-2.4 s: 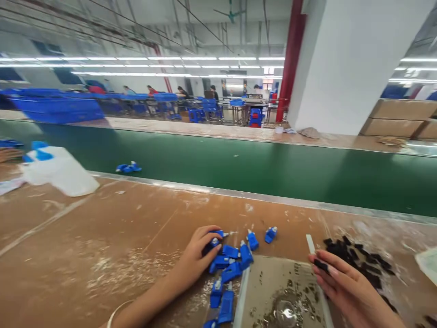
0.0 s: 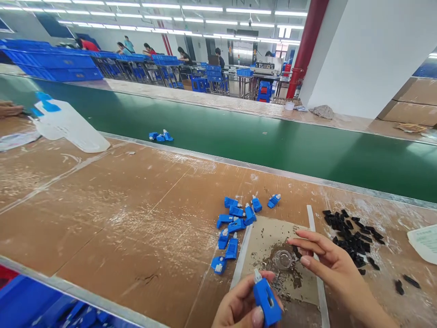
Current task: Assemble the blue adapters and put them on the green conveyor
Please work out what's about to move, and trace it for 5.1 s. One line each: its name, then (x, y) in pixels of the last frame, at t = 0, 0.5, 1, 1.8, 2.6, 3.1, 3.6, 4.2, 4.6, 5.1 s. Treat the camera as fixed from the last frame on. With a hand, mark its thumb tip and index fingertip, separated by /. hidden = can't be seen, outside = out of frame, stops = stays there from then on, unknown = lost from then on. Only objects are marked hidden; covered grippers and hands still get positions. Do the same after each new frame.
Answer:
blue adapter: hidden (270, 294) (287, 323) (286, 297) (156, 233) (127, 204) stops
blue adapter: hidden hidden hidden hidden hidden hidden hidden (220, 195) (252, 290) (249, 287)
bunch of blue adapters: (160, 137) (160, 137) (160, 137) (160, 137) (160, 137) (160, 137) (217, 142) (233, 205) stops
small black plastic clip: (297, 252) (287, 261) (299, 261) hidden hidden hidden hidden hidden hidden hidden
small black plastic clip: hidden hidden hidden hidden hidden hidden hidden (322, 235) (314, 246) (284, 260)
right hand: (301, 255)/(293, 235) (296, 263)/(280, 248) (300, 264)/(293, 240) (297, 306)/(282, 294) (332, 220)/(324, 217) unknown

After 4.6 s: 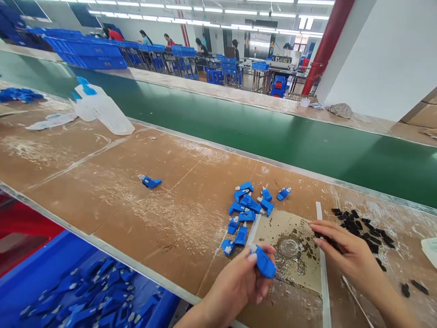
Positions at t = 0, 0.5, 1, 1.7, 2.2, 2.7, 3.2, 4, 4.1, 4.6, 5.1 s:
blue adapter: (264, 262) (260, 267) (278, 264) (283, 273) (276, 274) (195, 239) (178, 198) stops
blue adapter: (227, 247) (227, 247) (227, 247) (227, 247) (227, 247) (227, 247) (227, 247) (241, 268) (260, 277) (276, 290) (265, 273)
small black plastic clip: (321, 237) (290, 246) (301, 254) (289, 270) hidden hidden hidden hidden hidden hidden hidden
small black plastic clip: hidden hidden hidden hidden hidden hidden hidden hidden hidden (330, 244) (314, 237)
left hand: (257, 256)/(273, 260) (261, 261)/(272, 260) (280, 271)/(284, 259) (288, 279)/(293, 265) (286, 278)/(288, 269) (212, 236)/(212, 231) (208, 231)/(212, 221) (243, 276)/(247, 259) (263, 290)/(267, 272) (281, 310)/(283, 288) (275, 288)/(277, 276)
right hand: (317, 239)/(309, 231) (297, 251)/(284, 239) (304, 260)/(301, 240) (296, 289)/(284, 279) (285, 303)/(275, 282) (333, 233)/(327, 234) (328, 238)/(319, 237) (338, 250)/(324, 248) (337, 248)/(325, 249) (331, 245)/(324, 246) (316, 246)/(312, 240)

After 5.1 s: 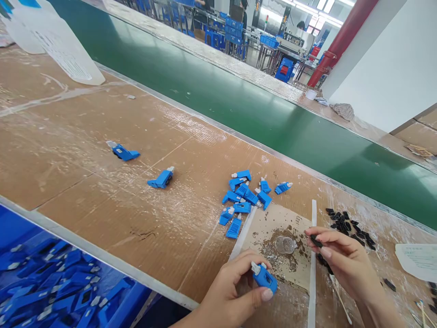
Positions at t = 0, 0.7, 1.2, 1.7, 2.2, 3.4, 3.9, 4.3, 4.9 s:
blue adapter: (265, 278) (263, 274) (259, 280) (261, 287) (253, 275) (172, 186) stops
blue adapter: (226, 216) (226, 216) (226, 216) (226, 216) (226, 216) (226, 214) (219, 222) (234, 251) (264, 281)
small black plastic clip: (315, 241) (287, 247) (285, 275) (272, 285) hidden hidden hidden hidden hidden
small black plastic clip: hidden hidden hidden hidden hidden (327, 268) (307, 265) (287, 251) (286, 251)
left hand: (273, 295)/(272, 277) (271, 286)/(273, 273) (267, 297)/(274, 277) (269, 301)/(271, 289) (264, 286)/(271, 278) (227, 221)/(229, 209) (219, 223)/(220, 225) (238, 264)/(237, 245) (265, 283)/(271, 263)
right hand: (317, 250)/(312, 243) (294, 249)/(278, 239) (291, 286)/(289, 263) (277, 297)/(269, 292) (262, 312)/(252, 277) (324, 266)/(319, 261) (305, 264)/(303, 254) (291, 249)/(287, 245) (291, 248)/(286, 248)

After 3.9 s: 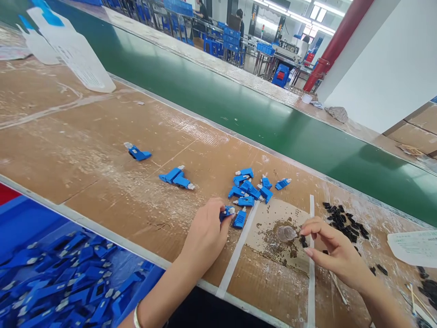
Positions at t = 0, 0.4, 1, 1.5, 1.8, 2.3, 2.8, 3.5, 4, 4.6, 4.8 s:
blue adapter: (226, 213) (243, 231) (269, 254) (267, 252) (266, 266) (264, 273) (261, 266) (129, 192) stops
blue adapter: (240, 219) (240, 219) (240, 219) (240, 219) (240, 219) (240, 219) (240, 219) (240, 219) (247, 227) (257, 239) (257, 239)
small black plastic clip: (304, 241) (288, 233) (287, 233) (303, 237) (299, 259) (275, 271) hidden hidden (137, 189) stops
small black plastic clip: hidden hidden hidden hidden hidden hidden (317, 255) (318, 252) (319, 250) (284, 230) (283, 230)
left hand: (226, 214)/(227, 215) (246, 240)/(244, 227) (269, 256)/(273, 244) (270, 265)/(276, 253) (265, 262)/(273, 272) (263, 271)/(271, 280) (261, 266)/(268, 275) (233, 222)/(233, 208) (247, 233)/(250, 218) (261, 248)/(259, 234) (262, 248)/(260, 235)
right hand: (303, 245)/(301, 238) (291, 235)/(287, 232) (290, 234)/(286, 234) (305, 242)/(301, 233) (305, 268)/(293, 253) (277, 282)/(271, 263) (268, 303)/(262, 263) (332, 262)/(321, 258) (322, 254)/(318, 244) (292, 234)/(285, 231) (292, 233)/(282, 232)

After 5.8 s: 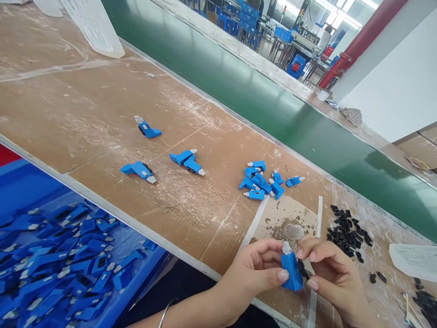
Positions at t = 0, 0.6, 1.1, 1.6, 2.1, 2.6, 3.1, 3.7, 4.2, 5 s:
blue adapter: (291, 268) (282, 281) (181, 174) stops
blue adapter: (255, 194) (255, 194) (255, 194) (258, 193) (258, 203) (256, 213) (256, 212) (257, 213) (260, 217) (286, 244)
small black plastic clip: (302, 269) (294, 278) hidden hidden hidden hidden hidden hidden hidden hidden
small black plastic clip: hidden hidden hidden hidden hidden hidden hidden (328, 228) (304, 233) (308, 235)
left hand: (295, 280)/(289, 256) (287, 292)/(278, 278) (215, 187)/(217, 161) (251, 203)/(258, 193) (251, 209)/(256, 209) (254, 217)/(263, 210) (255, 214)/(263, 209) (254, 214)/(263, 210) (255, 218)/(266, 214) (293, 259)/(291, 233)

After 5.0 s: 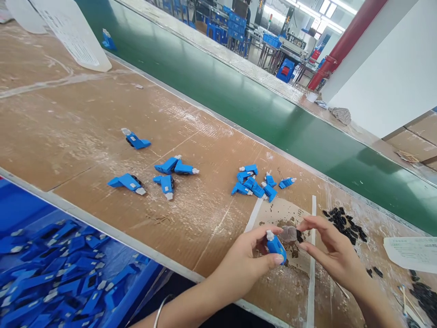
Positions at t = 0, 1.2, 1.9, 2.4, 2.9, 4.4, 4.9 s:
blue adapter: (276, 247) (289, 288) (181, 183) stops
blue adapter: (269, 192) (269, 192) (269, 192) (271, 194) (273, 213) (271, 243) (290, 259)
small black plastic clip: hidden hidden hidden (320, 224) hidden (292, 233) (305, 262)
left hand: (285, 262)/(283, 236) (304, 313)/(291, 257) (211, 200)/(213, 181) (259, 199)/(268, 191) (268, 226)/(274, 226) (267, 256)/(265, 264) (287, 276)/(282, 281)
right hand: (302, 243)/(301, 220) (305, 318)/(296, 287) (335, 228)/(326, 225) (323, 223)/(314, 223) (317, 248)/(300, 233) (297, 238)/(292, 229) (315, 271)/(315, 256)

